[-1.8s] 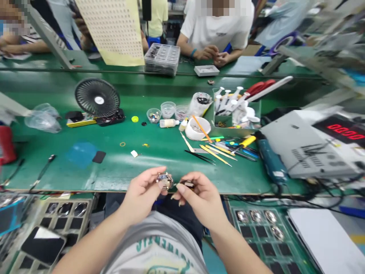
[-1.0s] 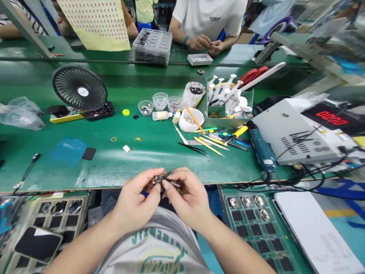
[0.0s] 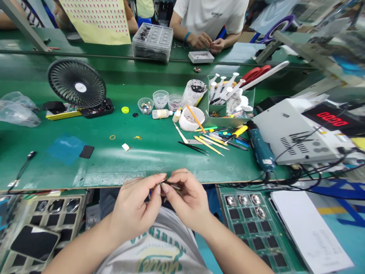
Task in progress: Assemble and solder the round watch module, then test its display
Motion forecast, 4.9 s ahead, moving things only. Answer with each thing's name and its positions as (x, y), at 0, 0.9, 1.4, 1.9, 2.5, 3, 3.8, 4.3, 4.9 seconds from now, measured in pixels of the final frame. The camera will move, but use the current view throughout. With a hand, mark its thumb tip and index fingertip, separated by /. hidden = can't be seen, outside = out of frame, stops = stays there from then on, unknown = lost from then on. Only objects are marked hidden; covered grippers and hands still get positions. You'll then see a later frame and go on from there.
round watch module with black display: (164, 183) (165, 185) (164, 185) (168, 173) (164, 170) (165, 165) (167, 167) (168, 165) (167, 164)
thin black test probe cable: hidden hidden hidden hidden hidden hidden (234, 190) (220, 198) (202, 177)
left hand: (157, 188)/(165, 177) (156, 192)/(167, 177) (154, 190)/(164, 179) (163, 168)/(172, 159) (164, 175)/(166, 172) (160, 174)/(166, 170) (159, 177)/(167, 173) (159, 176)/(170, 170) (165, 175)/(165, 170)
right hand: (165, 186)/(168, 184) (164, 187)/(167, 186) (164, 186)/(166, 186) (171, 177)/(171, 176) (166, 164)/(167, 167) (192, 187)/(192, 187) (205, 184)/(205, 186) (196, 195)/(191, 192) (175, 173)/(175, 170)

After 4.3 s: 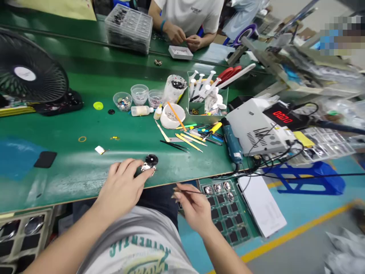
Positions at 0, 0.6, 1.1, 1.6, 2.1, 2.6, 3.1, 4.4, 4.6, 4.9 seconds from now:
thin black test probe cable: (200, 193) (183, 175) (181, 170) (181, 171) (182, 171) (183, 172) (183, 174) (189, 179) stops
left hand: (140, 178)/(152, 170) (146, 176)/(146, 170) (146, 175)/(147, 169) (147, 175)/(147, 169) (146, 175)/(147, 169) (147, 175)/(147, 170) (147, 175)/(147, 170) (145, 180)/(149, 176) stops
right hand: (178, 192)/(173, 190) (156, 173)/(157, 170) (156, 169)/(156, 165) (156, 171)/(155, 166) (155, 171)/(155, 166) (156, 171)/(154, 166) (156, 170)/(153, 166) (154, 174)/(152, 169) stops

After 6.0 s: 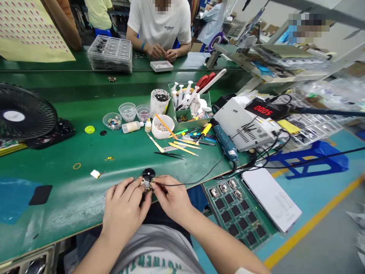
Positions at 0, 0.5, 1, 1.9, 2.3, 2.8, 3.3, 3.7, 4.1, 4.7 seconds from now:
round watch module with black display: (148, 179) (147, 179) (147, 178) (148, 182) (148, 180) (148, 179) (148, 180) (147, 182) (148, 183) (139, 182)
thin black test probe cable: (187, 184) (187, 183) (187, 184) (186, 185) (187, 185) (188, 184) (188, 184) (186, 186) (187, 186) (190, 194)
left hand: (147, 191)/(146, 187) (147, 190)/(145, 188) (147, 189)/(145, 188) (148, 193)/(146, 190) (147, 191)/(146, 189) (147, 190)/(145, 189) (146, 192)/(145, 189) (145, 194)/(145, 190) (146, 194)/(146, 190) (119, 189)/(116, 181)
right hand: (154, 184)/(151, 181) (154, 184)/(151, 181) (154, 184)/(151, 181) (153, 187)/(150, 184) (154, 186)/(150, 182) (154, 184)/(150, 181) (154, 185)/(150, 182) (153, 187)/(150, 183) (153, 187)/(150, 183) (185, 202)/(182, 204)

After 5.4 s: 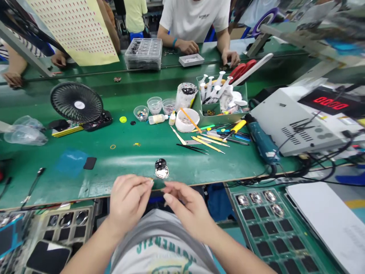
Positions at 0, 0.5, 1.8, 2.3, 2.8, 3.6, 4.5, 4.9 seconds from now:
small silver battery with yellow tape: (143, 178) (160, 201) (162, 180) stops
dark blue soldering iron: hidden hidden hidden hidden (305, 209) (226, 215) (228, 213) (229, 213)
left hand: (147, 184)/(150, 185) (158, 205)/(157, 196) (164, 183)/(164, 175) stops
right hand: (167, 195)/(163, 186) (162, 196)/(158, 199) unknown

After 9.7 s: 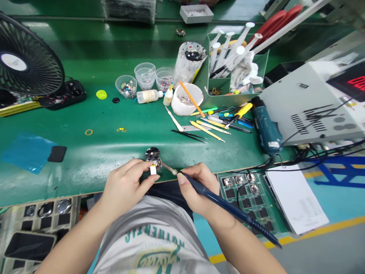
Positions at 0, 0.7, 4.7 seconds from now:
small silver battery with yellow tape: (153, 170) (152, 170) (178, 166)
dark blue soldering iron: (215, 198) (214, 197) outside
right hand: (179, 173)/(183, 176) (177, 174)/(183, 176) (182, 178)/(183, 166)

